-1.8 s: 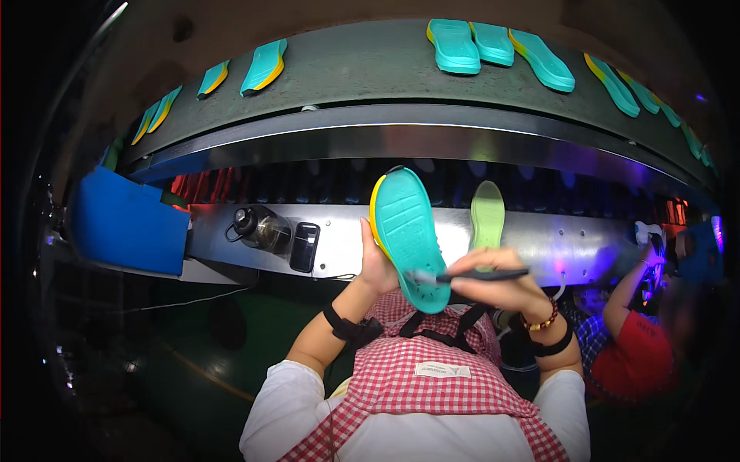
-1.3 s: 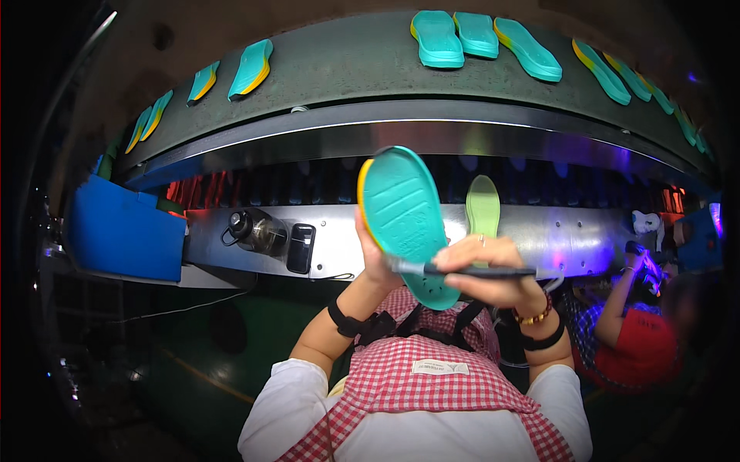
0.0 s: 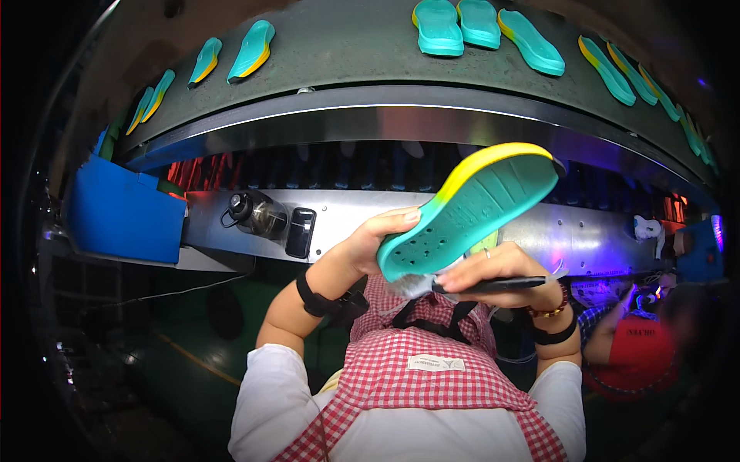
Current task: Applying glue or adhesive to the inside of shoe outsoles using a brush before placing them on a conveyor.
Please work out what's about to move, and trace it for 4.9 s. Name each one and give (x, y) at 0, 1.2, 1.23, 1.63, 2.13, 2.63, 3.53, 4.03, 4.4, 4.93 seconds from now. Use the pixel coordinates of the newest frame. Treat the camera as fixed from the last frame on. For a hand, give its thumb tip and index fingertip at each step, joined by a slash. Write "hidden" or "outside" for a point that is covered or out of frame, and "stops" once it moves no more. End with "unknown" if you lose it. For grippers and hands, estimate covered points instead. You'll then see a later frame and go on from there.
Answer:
black-handled glue brush: (472, 284) (474, 255) (475, 252) (473, 301) (476, 306) (474, 288) (483, 293) (517, 293) (522, 272) (481, 256)
teal and yellow outsole: (468, 210) (417, 238) (419, 240) (398, 227) (390, 207) (415, 174) (489, 223) (473, 254) (456, 238) (463, 220)
left hand: (414, 215)/(450, 219) (373, 199)/(434, 199) (374, 201)/(435, 199) (346, 197)/(412, 189) (320, 184)/(397, 161) (364, 193)/(420, 171) (439, 209)/(472, 212) (451, 231)/(467, 237) (431, 224)/(447, 229) (425, 210)/(452, 213)
right hand: (463, 301)/(453, 289) (461, 262)/(459, 245) (461, 258)/(459, 241) (457, 302)/(451, 289) (460, 312)/(455, 298) (466, 290)/(462, 272) (483, 306)/(474, 297) (516, 305)/(499, 301) (515, 282)/(505, 268) (474, 258)/(468, 249)

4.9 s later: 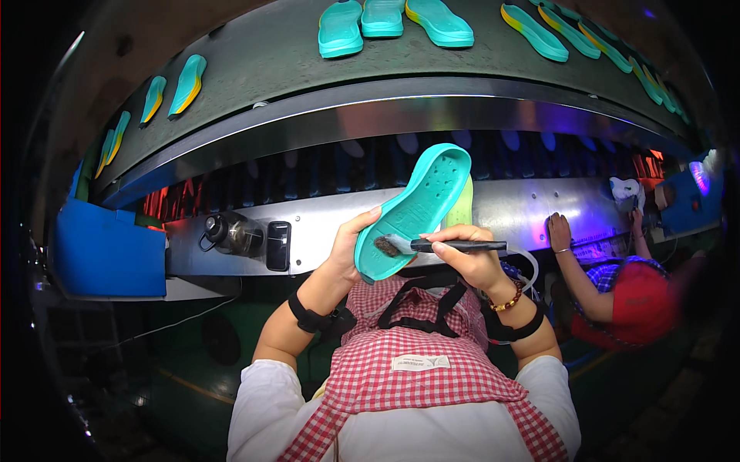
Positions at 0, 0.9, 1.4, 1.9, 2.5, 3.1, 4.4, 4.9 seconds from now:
black-handled glue brush: (443, 246) (452, 202) (446, 262) (491, 238) (484, 243) (498, 220) (434, 243) (441, 245)
teal and yellow outsole: (416, 214) (407, 222) (376, 203) (216, 62) stops
teal and yellow outsole: (340, 29) (340, 29) (340, 29) (340, 29) (355, 31) (352, 131) (386, 210) (338, 166)
left hand: (379, 209)/(409, 206) (383, 219)/(403, 216) (351, 206)/(374, 198) (291, 69)/(284, 65) (373, 56)/(358, 56) (331, 188)/(360, 169) (344, 200)/(402, 187) (286, 188)/(355, 154)
right hand: (436, 248)/(429, 241) (440, 204)/(439, 195) (455, 257)/(446, 252) (506, 238)/(494, 226) (496, 243)/(486, 230) (497, 224)/(494, 207) (420, 250)/(410, 234) (432, 253)/(426, 238)

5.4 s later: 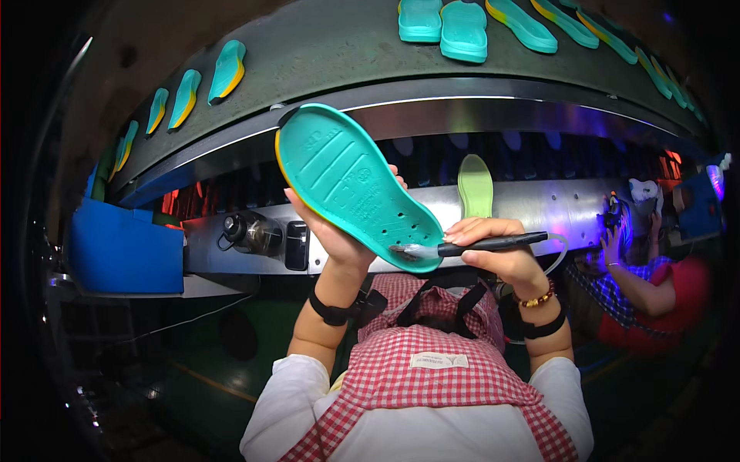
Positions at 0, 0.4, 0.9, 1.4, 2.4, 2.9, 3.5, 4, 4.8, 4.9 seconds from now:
black-handled glue brush: (472, 246) (478, 281) (482, 292) (482, 265) (446, 258) (485, 247) (451, 270) (463, 259) (480, 275) (483, 276)
teal and yellow outsole: (356, 187) (429, 180) (451, 248) (410, 228) (389, 227) (353, 205) (361, 153) (377, 138) (434, 226) (431, 225)
left hand: (285, 192)/(365, 148) (370, 222)/(412, 198) (418, 236)/(444, 235) (361, 227)/(404, 220) (326, 204)/(399, 179) (283, 201)/(353, 156) (324, 200)/(383, 166) (338, 192)/(381, 162) (413, 220)/(435, 220) (411, 220)/(432, 221)
right hand: (466, 261)/(458, 246) (464, 293)/(455, 278) (480, 304)/(465, 299) (483, 278)/(474, 266) (436, 270)/(429, 254) (472, 278)/(465, 260) (448, 273)/(439, 257) (454, 265)/(443, 252) (482, 280)/(462, 279) (486, 280)/(466, 280)

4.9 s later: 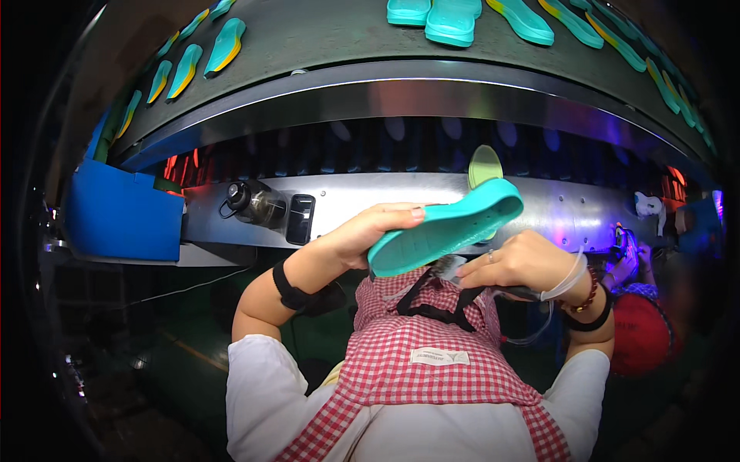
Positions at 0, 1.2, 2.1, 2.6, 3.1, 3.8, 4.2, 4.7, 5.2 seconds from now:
black-handled glue brush: (488, 281) (486, 238) (525, 233) (533, 228) (484, 199) (482, 264) (472, 256) (478, 258) (492, 232)
teal and yellow outsole: (445, 229) (434, 196) (275, 29) stops
teal and yellow outsole: (408, 10) (408, 10) (391, 21) (382, 71) (430, 212) (411, 197) (428, 207) (390, 173) (394, 167)
left hand: (423, 216)/(442, 215) (408, 199)/(431, 194) (429, 37)/(421, 11) (360, 108)/(339, 98) (405, 193)/(449, 197) (356, 173)/(411, 163) (373, 172)/(442, 169) (300, 173)/(385, 131) (305, 154)/(389, 121)
right hand: (490, 284)/(471, 283) (472, 223)/(469, 210) (535, 236)/(529, 225) (533, 232)/(535, 217) (487, 202)/(481, 187) (461, 268)/(454, 257) (457, 270)/(446, 253) (467, 271)/(461, 255) (486, 247)/(481, 233)

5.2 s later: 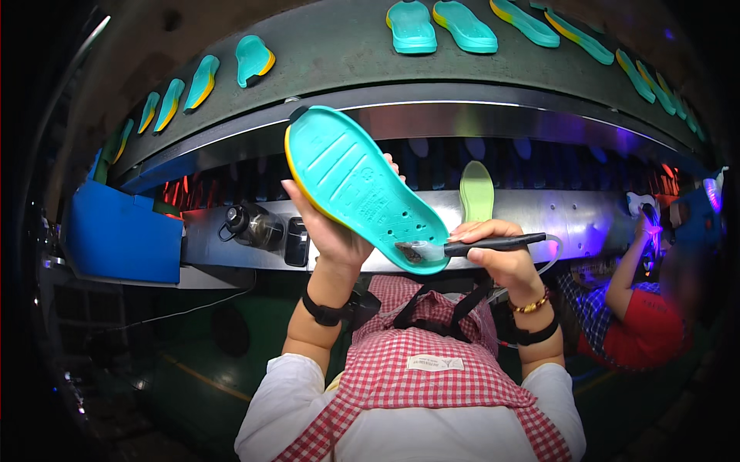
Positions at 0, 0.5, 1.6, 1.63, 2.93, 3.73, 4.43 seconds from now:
black-handled glue brush: (472, 246) (464, 266) (507, 266) (507, 271) (460, 254) (486, 241) (482, 230)
teal and yellow outsole: (363, 191) (442, 173) (437, 233) (439, 234) (406, 221) (379, 175) (420, 135)
left hand: (285, 181)/(364, 145) (381, 198)/(421, 190) (366, 201)/(400, 223) (368, 205)/(400, 224) (347, 194)/(420, 175) (307, 162)/(384, 131) (357, 169)/(411, 149)
right hand: (467, 262)/(461, 248) (454, 281)/(445, 266) (496, 281)/(487, 266) (497, 285)/(487, 271) (451, 263)/(447, 249) (483, 252)/(475, 238) (472, 244)/(468, 229)

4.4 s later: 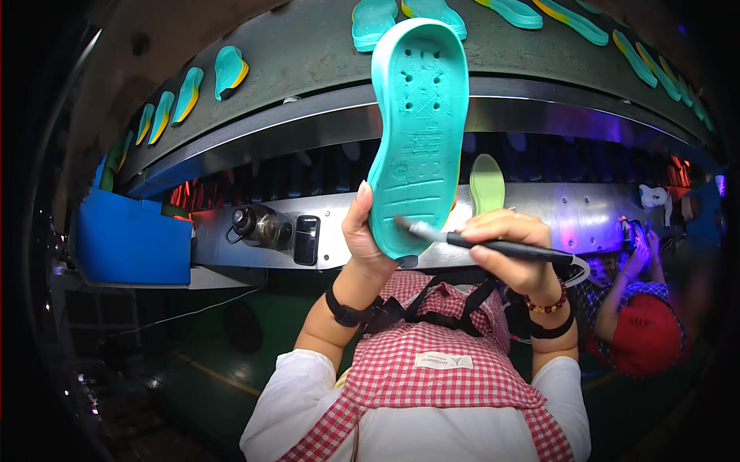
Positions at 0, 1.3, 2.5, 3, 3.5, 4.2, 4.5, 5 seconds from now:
black-handled glue brush: (483, 244) (502, 265) (522, 240) (543, 240) (549, 246) (496, 228) (454, 211) (478, 230)
teal and yellow outsole: (419, 141) (453, 226) (255, 61) stops
teal and yellow outsole: (372, 22) (372, 22) (351, 56) (429, 25) (438, 102) (441, 232) (434, 237) (425, 236)
left hand: (353, 180)/(410, 154) (424, 218)/(448, 215) (359, 66)/(339, 48) (421, 62)/(425, 47) (584, 227)/(599, 208) (393, 202)/(454, 203) (386, 213)/(435, 201) (369, 206)/(429, 192)
right hand: (473, 258)/(469, 242) (495, 278)/(482, 261) (524, 242)/(516, 231) (544, 239)/(537, 228) (534, 242)/(533, 229) (492, 231)/(487, 217) (444, 216)/(441, 204) (459, 246)/(456, 232)

